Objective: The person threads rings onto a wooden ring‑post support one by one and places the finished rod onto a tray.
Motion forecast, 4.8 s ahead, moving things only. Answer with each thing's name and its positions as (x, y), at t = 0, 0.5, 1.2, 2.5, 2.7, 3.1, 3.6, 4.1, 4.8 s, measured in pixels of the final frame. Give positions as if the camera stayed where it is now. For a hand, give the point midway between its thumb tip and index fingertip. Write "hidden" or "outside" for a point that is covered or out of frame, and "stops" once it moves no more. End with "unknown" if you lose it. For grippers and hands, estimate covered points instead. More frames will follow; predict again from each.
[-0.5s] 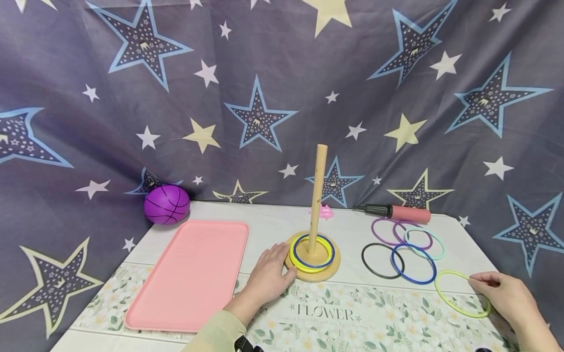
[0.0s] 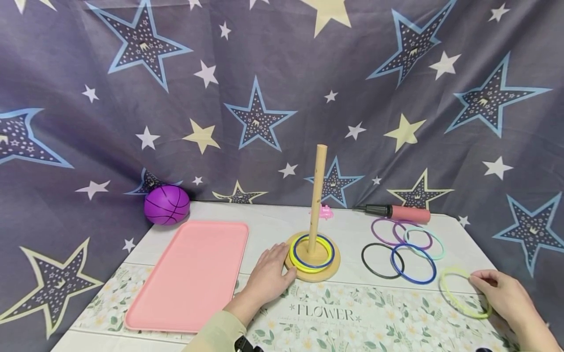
lime green ring: (465, 293) (464, 287) (463, 268) (419, 202) (407, 195) (382, 181) (352, 167) (335, 163) (322, 168)
right hand: (466, 279) (470, 271) (473, 258) (431, 193) (417, 184) (392, 169) (362, 155) (347, 150) (334, 156)

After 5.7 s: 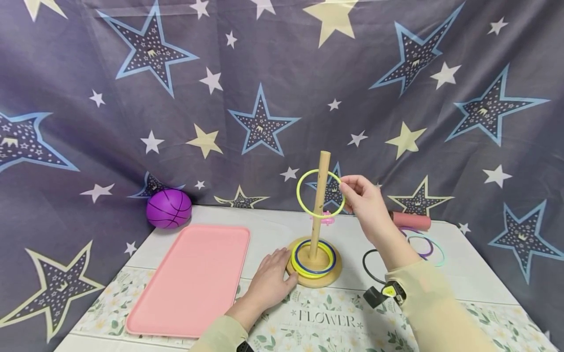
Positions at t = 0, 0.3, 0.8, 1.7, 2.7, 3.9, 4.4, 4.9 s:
lime green ring: (321, 194) (322, 200) (320, 216) (318, 247) (316, 256) stops
right hand: (333, 184) (333, 190) (332, 207) (328, 235) (327, 244) (328, 243) (342, 237) (364, 235)

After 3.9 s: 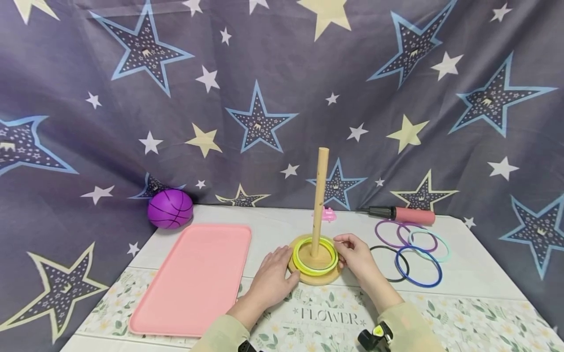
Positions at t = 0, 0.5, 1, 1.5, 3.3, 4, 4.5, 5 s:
right hand: (329, 240) (343, 234) (365, 232) (392, 236) (432, 254) (427, 258) (425, 261) (424, 263)

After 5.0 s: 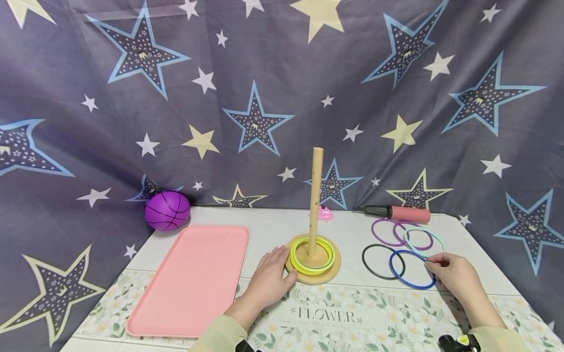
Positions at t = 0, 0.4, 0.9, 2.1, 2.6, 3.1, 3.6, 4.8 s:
blue ring: (412, 269) (416, 269) (417, 267) (413, 256) (408, 241) (401, 226) (390, 212) (350, 169)
right hand: (420, 261) (421, 260) (422, 258) (421, 251) (417, 237) (410, 221) (401, 206) (365, 161)

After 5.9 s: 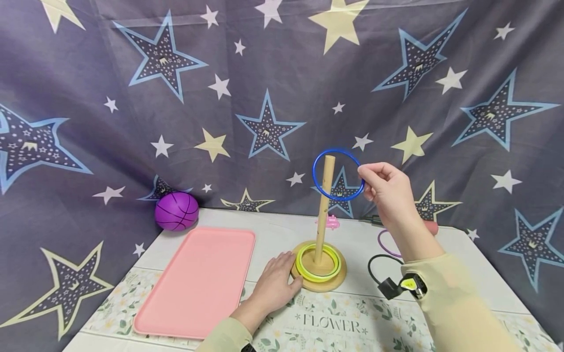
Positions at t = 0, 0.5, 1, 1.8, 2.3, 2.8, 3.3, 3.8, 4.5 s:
blue ring: (339, 175) (332, 187) (331, 202) (326, 227) (324, 240) (323, 250) (321, 257) stops
right hand: (353, 170) (345, 181) (343, 196) (336, 221) (335, 232) (333, 242) stops

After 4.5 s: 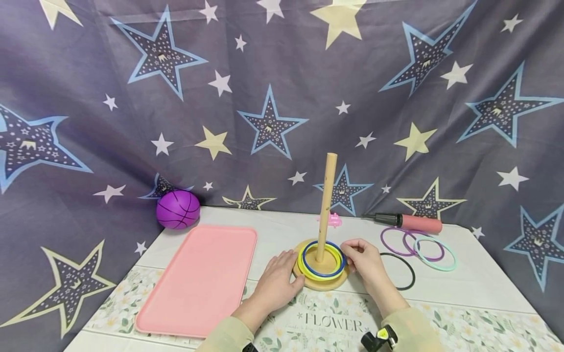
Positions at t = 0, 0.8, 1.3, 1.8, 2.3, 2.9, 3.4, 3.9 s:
right hand: (336, 245) (358, 239) (375, 242) (393, 248) (399, 252) (399, 257) (397, 262) (396, 263)

